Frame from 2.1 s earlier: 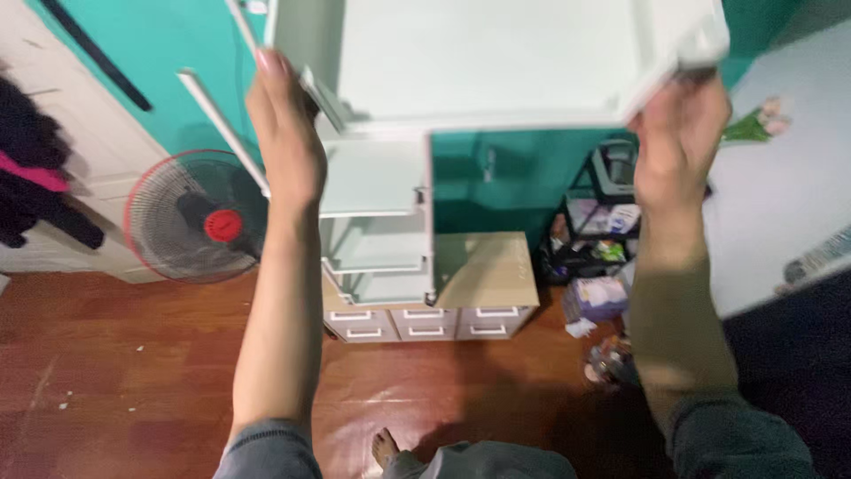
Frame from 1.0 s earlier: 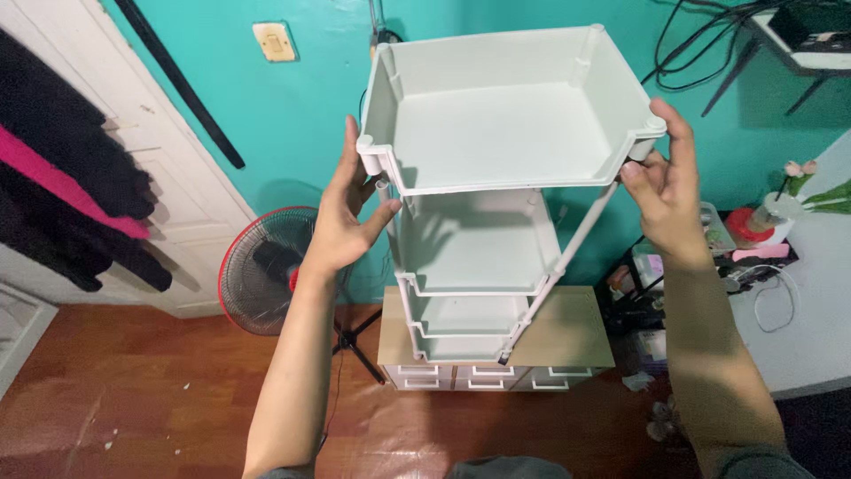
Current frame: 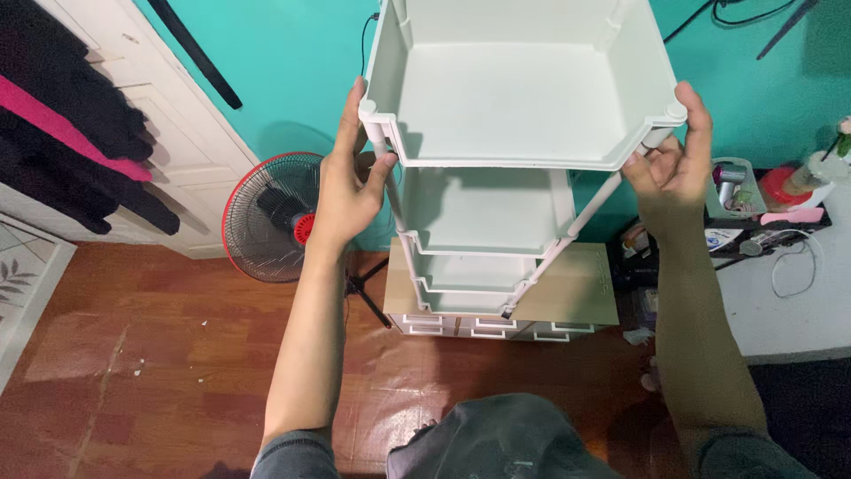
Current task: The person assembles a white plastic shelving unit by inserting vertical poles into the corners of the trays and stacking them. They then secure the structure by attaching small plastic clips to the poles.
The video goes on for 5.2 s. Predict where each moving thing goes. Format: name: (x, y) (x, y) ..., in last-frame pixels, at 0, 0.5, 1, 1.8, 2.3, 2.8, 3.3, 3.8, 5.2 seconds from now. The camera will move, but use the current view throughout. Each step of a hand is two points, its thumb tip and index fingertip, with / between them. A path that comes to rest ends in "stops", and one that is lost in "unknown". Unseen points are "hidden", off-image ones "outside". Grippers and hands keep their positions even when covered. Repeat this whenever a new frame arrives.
white plastic tray: (516, 82) (509, 85) (513, 91) (535, 91) (533, 98) (522, 80) (503, 59) (507, 50) (567, 100)
left hand: (388, 158)/(354, 82) (360, 121)/(357, 96) (540, 143)/(551, 95) (661, 157)/(691, 135) (663, 164)/(691, 143) (430, 129)/(428, 104) (378, 130)/(375, 118) (378, 127)/(377, 118) (406, 37)/(421, 26)
right hand: (624, 155)/(681, 96) (626, 151)/(677, 95) (633, 168)/(690, 102) (641, 172)/(691, 128) (646, 173)/(702, 125) (540, 159)/(543, 120) (372, 111)/(346, 75) (377, 116)/(349, 65) (378, 15)/outside

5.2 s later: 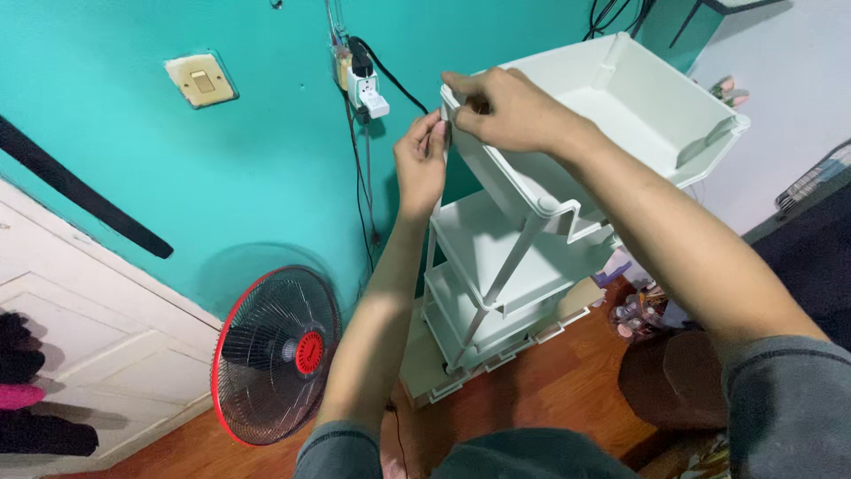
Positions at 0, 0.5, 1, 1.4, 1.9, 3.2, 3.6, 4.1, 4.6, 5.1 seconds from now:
white plastic tray: (598, 126) (609, 139) (639, 140) (639, 140) (639, 140) (628, 85) (617, 87) (657, 70) (615, 93) (603, 91)
left hand: (441, 125)/(448, 110) (445, 122)/(431, 87) (783, 239)/(815, 207) (833, 244)/(834, 224) (717, 222)/(714, 210) (678, 22)/(675, 7) (661, 34)/(653, 24) (712, 8)/outside (665, 61)/(655, 58) (521, 33)/(514, 43)
right hand: (464, 113)/(447, 70) (475, 102)/(471, 63) (776, 209)/(781, 179) (807, 232)/(791, 213) (730, 202)/(715, 195) (629, 52)/(604, 44) (615, 53)/(601, 53) (623, 43)/(600, 47) (645, 5)/(607, 39) outside/(606, 23)

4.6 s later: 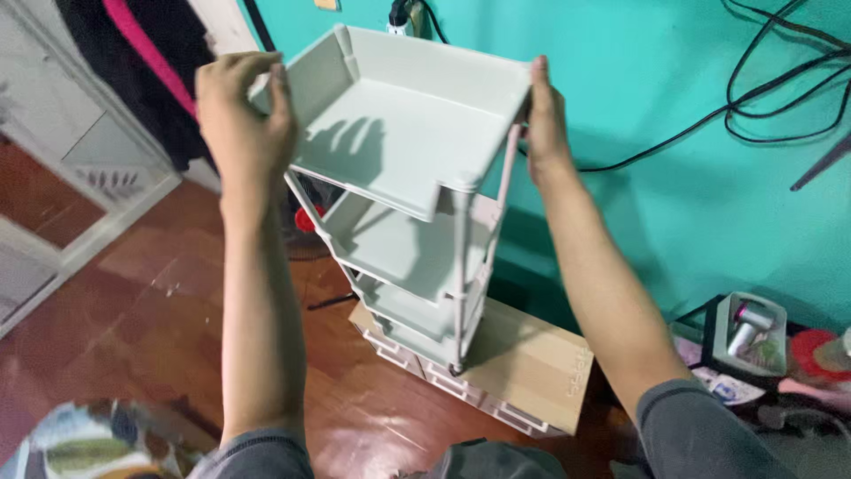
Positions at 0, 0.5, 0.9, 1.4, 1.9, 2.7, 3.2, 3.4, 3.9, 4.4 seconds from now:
white plastic tray: (396, 120) (408, 116) (414, 131) (415, 135) (386, 115) stops
left hand: (277, 65)/(274, 57) outside/(361, 15) (339, 21)/(365, 42) (334, 26)/(362, 49) (221, 68)/(298, 70) (240, 83)/(302, 126) (282, 173)/(272, 148) (347, 249)/(346, 238) (468, 375)/(471, 379) (535, 395)/(537, 399)
right hand: (538, 61)/(504, 83) (550, 48)/(514, 64) (548, 68)/(517, 76) (549, 73)/(526, 86) (513, 167)/(497, 135) (511, 161)/(480, 159) (503, 239)/(531, 218) (485, 290)/(501, 281) (507, 395)/(502, 388) (551, 403)/(553, 399)

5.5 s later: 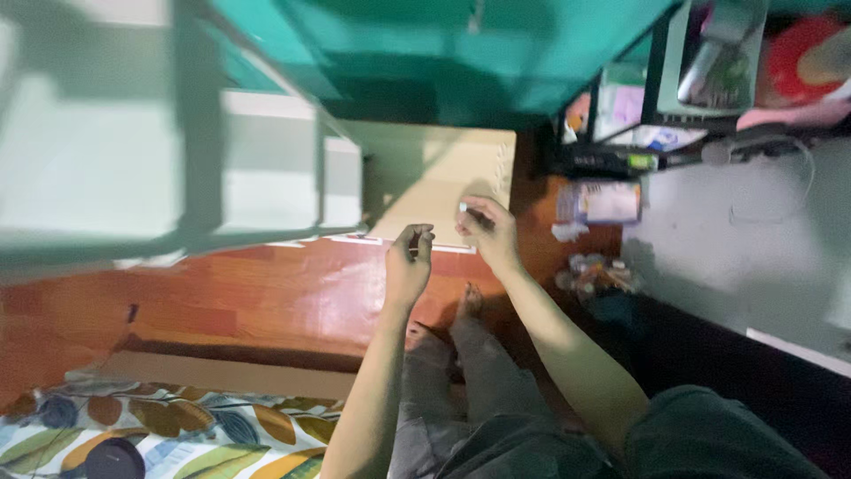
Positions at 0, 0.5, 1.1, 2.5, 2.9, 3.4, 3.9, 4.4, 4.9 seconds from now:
small white S-hook: (463, 210) (371, 208) outside hidden hidden hidden hidden hidden hidden
small white S-hook: (500, 181) (500, 181) (500, 181) (500, 181) (500, 181) (500, 181) (477, 194) (475, 213) (425, 181)
left hand: (425, 235)/(428, 230) (300, 319)/(297, 298) unknown
right hand: (463, 218)/(464, 205) (377, 213)/(368, 184) unknown

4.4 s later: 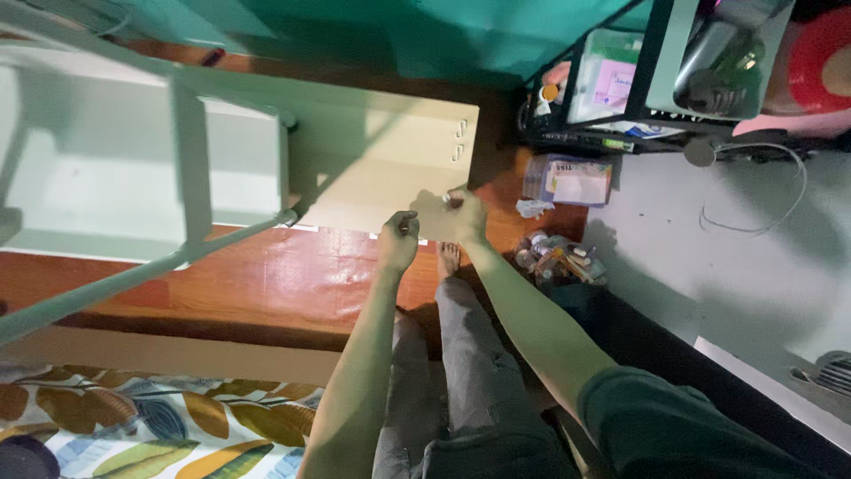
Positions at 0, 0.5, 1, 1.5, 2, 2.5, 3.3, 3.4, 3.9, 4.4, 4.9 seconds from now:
small white S-hook: (448, 200) (384, 178) hidden hidden hidden hidden hidden hidden hidden hidden hidden
left hand: (415, 221)/(413, 215) (343, 209)/(342, 191) unknown
right hand: (444, 202)/(447, 197) (388, 174)/(383, 157) unknown

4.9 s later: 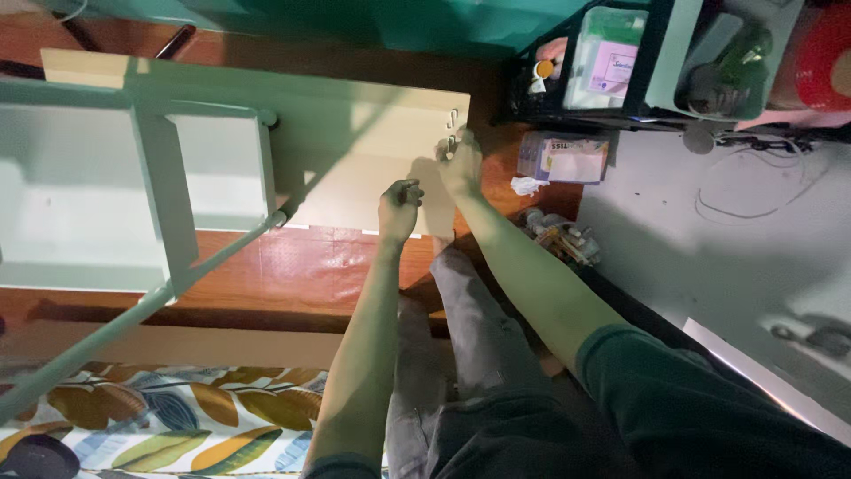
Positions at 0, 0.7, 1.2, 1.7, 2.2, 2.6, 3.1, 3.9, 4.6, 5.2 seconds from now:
small white S-hook: (451, 144) (415, 163) (158, 94) hidden hidden hidden hidden hidden hidden hidden
small white S-hook: (452, 118) (452, 118) (452, 118) (452, 118) (452, 118) (452, 118) (452, 118) (452, 118) (446, 148) (218, 132)
left hand: (414, 188)/(419, 182) (376, 191)/(382, 182) unknown
right hand: (441, 143)/(455, 130) (414, 176)/(414, 157) (122, 147)/(82, 72) unknown

